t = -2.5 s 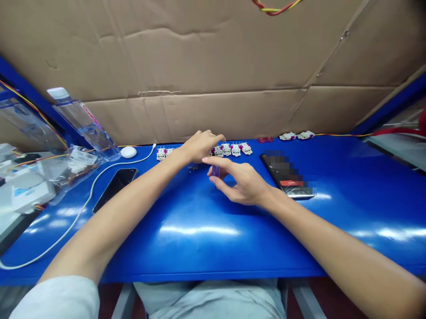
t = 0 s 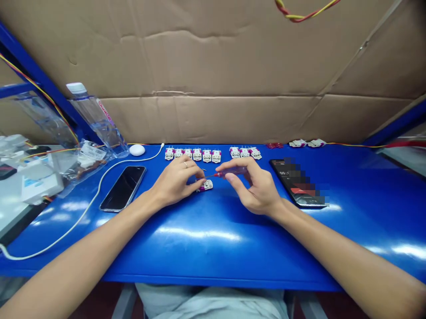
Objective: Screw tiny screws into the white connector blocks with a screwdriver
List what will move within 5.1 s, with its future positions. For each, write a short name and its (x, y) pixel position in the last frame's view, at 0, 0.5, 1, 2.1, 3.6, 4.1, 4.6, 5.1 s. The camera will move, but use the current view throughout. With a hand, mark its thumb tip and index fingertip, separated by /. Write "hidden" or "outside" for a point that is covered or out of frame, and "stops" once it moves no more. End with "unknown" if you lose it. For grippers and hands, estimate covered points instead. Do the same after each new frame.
small purple-handled screwdriver: (228, 172) (226, 170) (218, 168) (215, 169) (215, 176) stops
left hand: (205, 180)/(202, 182) (208, 183)/(204, 184) (210, 185)/(203, 189) (212, 196)/(213, 187) (210, 197)/(212, 189) stops
right hand: (225, 176)/(222, 171) (220, 174)/(224, 155) (214, 177)/(212, 146) (214, 184)/(210, 157) (213, 187)/(213, 163) (215, 185)/(215, 159) (216, 184)/(210, 162) (216, 185)/(212, 158)

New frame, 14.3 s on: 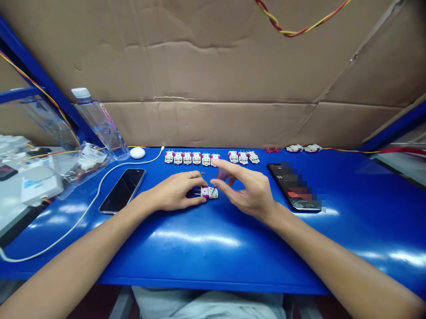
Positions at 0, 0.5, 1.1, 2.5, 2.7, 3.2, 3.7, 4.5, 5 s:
small purple-handled screwdriver: (219, 175) (220, 175) (225, 172) (223, 171) (222, 172) (222, 174) (226, 177) stops
left hand: (205, 200)/(208, 191) (206, 200)/(208, 191) (202, 202)/(196, 191) (199, 179)/(200, 173) (200, 177)/(201, 177) (198, 179)/(196, 180) (200, 183)/(199, 185) (202, 184)/(201, 186) (202, 185)/(202, 187)
right hand: (213, 180)/(207, 162) (214, 181)/(208, 166) (221, 172)/(222, 167) (221, 172)/(218, 170) (221, 173)/(218, 171) (220, 175)/(218, 169) (222, 178)/(224, 167) (222, 179)/(220, 169) (218, 182)/(218, 166)

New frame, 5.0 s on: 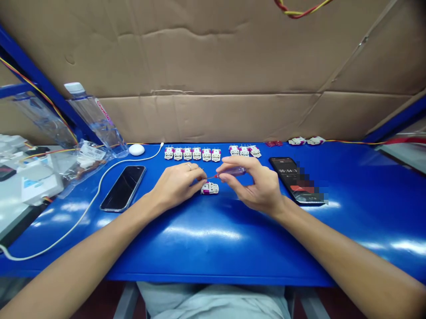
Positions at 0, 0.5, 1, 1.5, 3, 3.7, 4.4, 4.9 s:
small purple-handled screwdriver: (228, 173) (219, 169) (216, 169) (217, 165) (217, 164) (220, 166) stops
left hand: (204, 181)/(204, 182) (205, 181)/(208, 182) (208, 184)/(208, 187) (211, 185)/(212, 188) (214, 196)/(212, 187) stops
right hand: (220, 178)/(219, 161) (219, 176)/(210, 156) (215, 178)/(209, 155) (217, 174)/(211, 146) (217, 174)/(212, 148) (217, 174)/(214, 150) (220, 174)/(210, 150) (217, 177)/(209, 154)

